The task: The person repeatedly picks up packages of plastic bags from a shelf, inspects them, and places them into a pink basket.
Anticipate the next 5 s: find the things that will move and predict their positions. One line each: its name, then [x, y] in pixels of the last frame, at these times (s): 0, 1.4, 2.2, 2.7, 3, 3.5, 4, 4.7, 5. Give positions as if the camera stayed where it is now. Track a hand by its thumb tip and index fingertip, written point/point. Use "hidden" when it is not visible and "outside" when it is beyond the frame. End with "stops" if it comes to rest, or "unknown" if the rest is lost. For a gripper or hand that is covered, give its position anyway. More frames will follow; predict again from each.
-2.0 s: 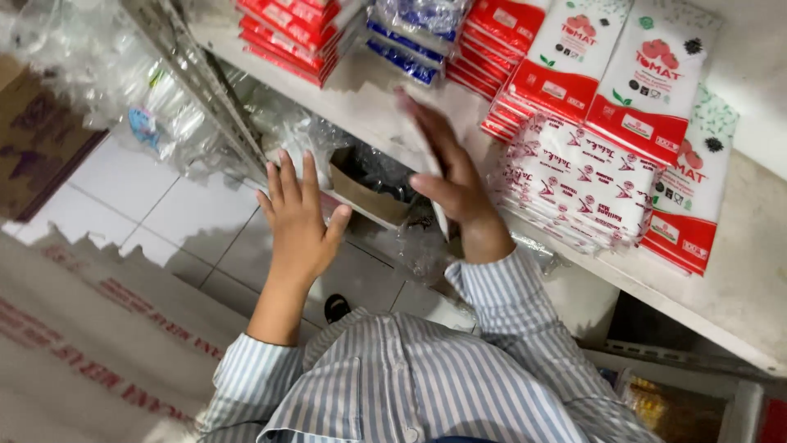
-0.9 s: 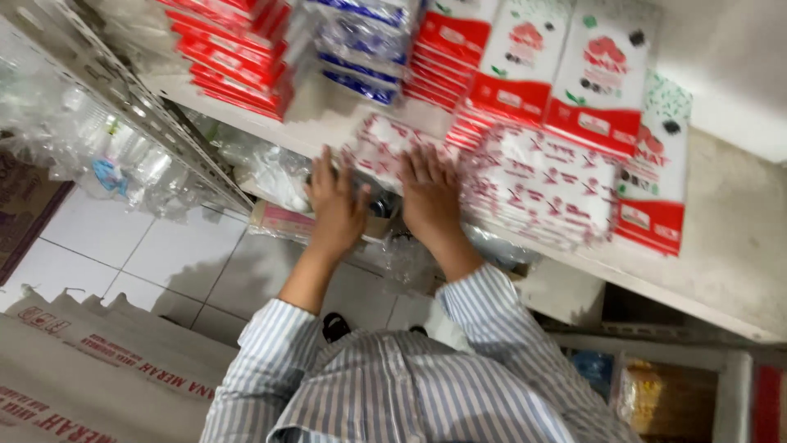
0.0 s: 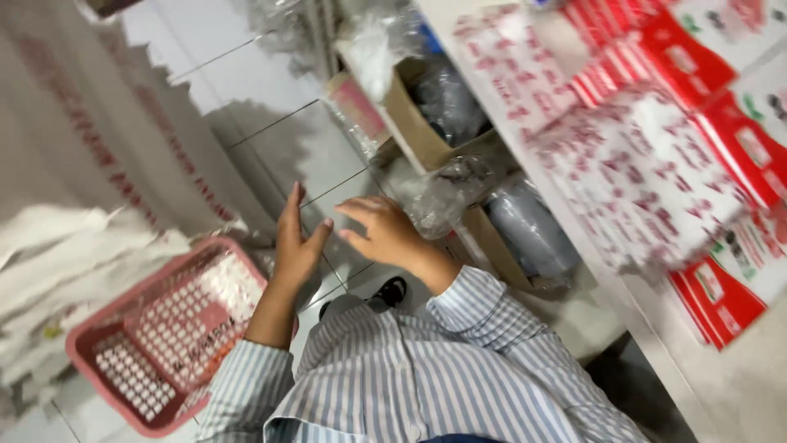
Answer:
white plastic bag pack with red print: [231, 281] [247, 277] [169, 334] [274, 268] [342, 232] [454, 237] [466, 172] [523, 36] [498, 73]
left hand: [328, 226]/[297, 187] [114, 421]/[114, 402] [132, 342]/[187, 289] [225, 267]/[277, 247] [322, 257]/[325, 195] [465, 270]/[454, 180] [449, 166]/[443, 71] [396, 90]/[391, 34] [386, 119]/[378, 62]
right hand: [343, 235]/[339, 210] [256, 294]/[250, 273] outside/[86, 388] [233, 341]/[227, 263] [332, 300]/[335, 196] [502, 276]/[434, 207] [511, 176]/[467, 116] [478, 83]/[502, 3] [439, 81]/[465, 14]

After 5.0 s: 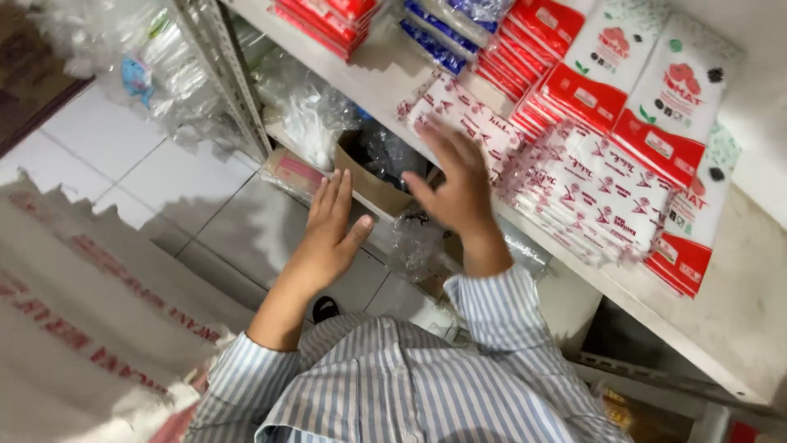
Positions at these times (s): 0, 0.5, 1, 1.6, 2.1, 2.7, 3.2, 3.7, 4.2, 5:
white plastic bag pack with red print: outside outside outside [215, 415] [203, 440] outside outside outside [428, 350] [395, 217]
left hand: [370, 220]/[347, 171] [357, 356]/[330, 317] outside outside outside outside outside outside/[326, 400] outside/[480, 385] [320, 232]/[358, 171]
right hand: [406, 176]/[415, 124] [405, 324]/[391, 301] [330, 404]/[315, 398] [222, 437]/[228, 392] outside/[203, 440] outside outside outside/[326, 424] [491, 409]/[423, 358] [389, 267]/[393, 180]

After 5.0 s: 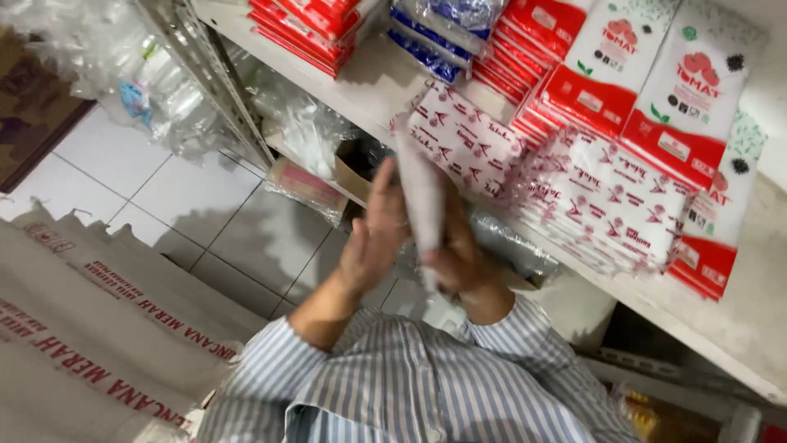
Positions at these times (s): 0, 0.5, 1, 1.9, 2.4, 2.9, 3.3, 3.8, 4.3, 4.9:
white plastic bag pack with red print: [421, 203] [380, 167] [473, 136] [491, 139] [444, 132] stops
white plastic bag pack with red print: [252, 435] [252, 435] [252, 435] [252, 435] [252, 435] [252, 435] [252, 435] [252, 435] [242, 402] [216, 441]
left hand: [357, 220]/[385, 162] [344, 138]/[408, 128] [419, 116]/[418, 86] [478, 105]/[478, 86] [431, 138]/[428, 97] [342, 308]/[327, 281] [307, 419]/[288, 394] outside outside outside
right hand: [423, 248]/[419, 168] [377, 206]/[412, 127] [469, 167]/[470, 128] [485, 142]/[489, 124] [447, 202]/[442, 186] [388, 292]/[374, 273] [342, 378]/[319, 368] [269, 424]/[263, 422] [255, 424]/[266, 393] outside/[245, 405]

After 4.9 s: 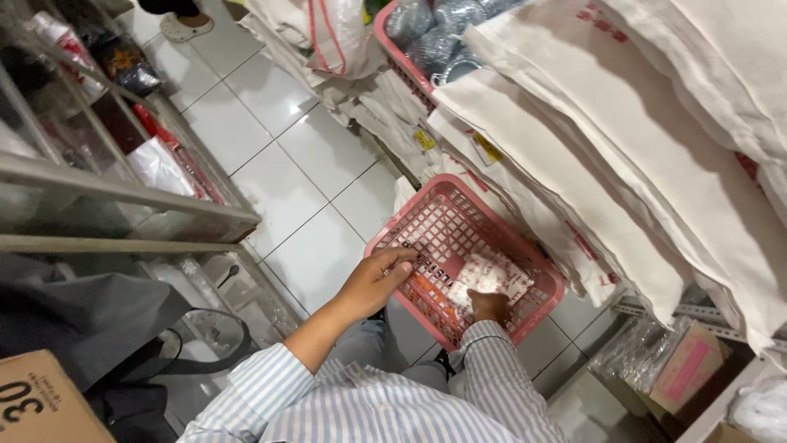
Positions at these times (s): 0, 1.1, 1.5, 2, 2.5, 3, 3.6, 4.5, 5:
white plastic bag pack with red print: [484, 281] [608, 424] outside outside outside outside outside outside outside
left hand: [407, 267]/[414, 255] [615, 394]/[662, 442] outside outside outside outside outside outside outside
right hand: [468, 290]/[502, 299] outside outside outside outside outside outside outside outside

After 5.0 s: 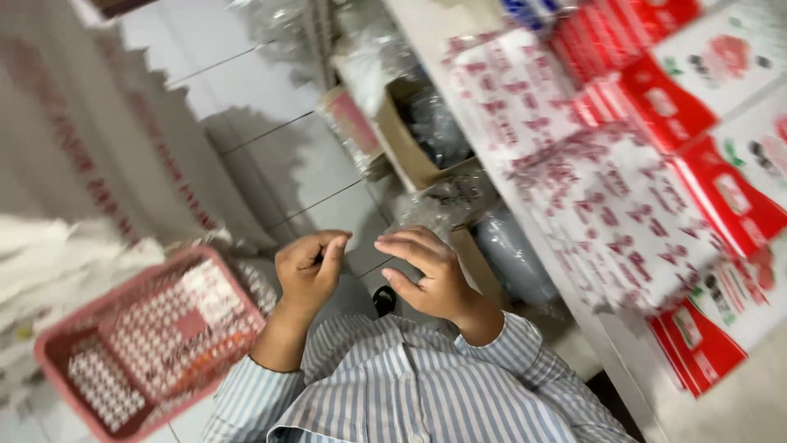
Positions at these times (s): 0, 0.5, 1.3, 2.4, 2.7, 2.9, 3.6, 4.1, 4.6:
white plastic bag pack with red print: [211, 292] [211, 292] [236, 267] [154, 309] [95, 347] [192, 314] [277, 279] [382, 189] [444, 129]
left hand: [340, 237]/[344, 235] [225, 350]/[224, 328] outside/[9, 436] [54, 366]/[92, 326] [67, 314]/[124, 279] [152, 282]/[217, 262] [223, 252]/[289, 233] [369, 265]/[386, 184] [457, 112]/[459, 18]
right hand: [385, 271]/[380, 244] [268, 323]/[250, 304] [227, 287]/[243, 265] [161, 321]/[164, 312] [84, 438]/[70, 376] [169, 431]/[133, 366] [254, 324]/[271, 241] [394, 220]/[368, 161] [469, 145]/[460, 86]

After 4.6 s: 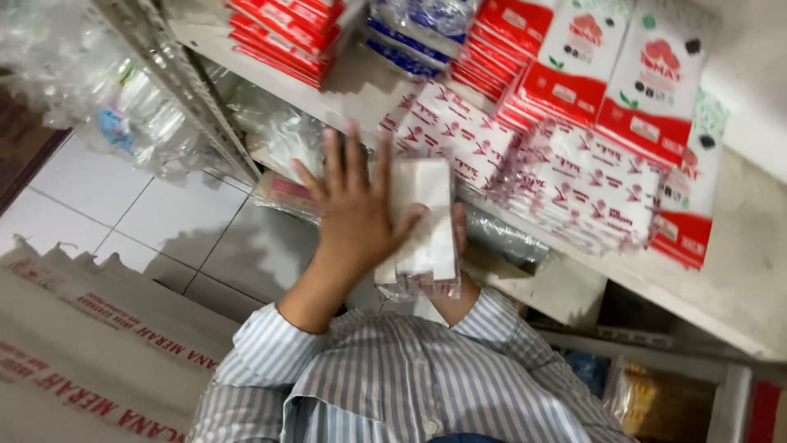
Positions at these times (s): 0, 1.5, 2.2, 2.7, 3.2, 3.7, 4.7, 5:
white plastic bag pack with red print: [418, 224] [434, 155] [434, 155] [434, 155] hidden hidden hidden hidden
white plastic bag pack with red print: outside outside outside outside outside [248, 418] outside outside
left hand: [423, 209]/[383, 140] [407, 152]/[392, 100] [419, 354]/[391, 318] outside outside outside outside outside
right hand: [449, 232]/[408, 178] [399, 246]/[402, 212] [472, 361]/[463, 344] [376, 436]/[356, 428] outside/[265, 441] outside/[261, 399] outside/[287, 417] outside

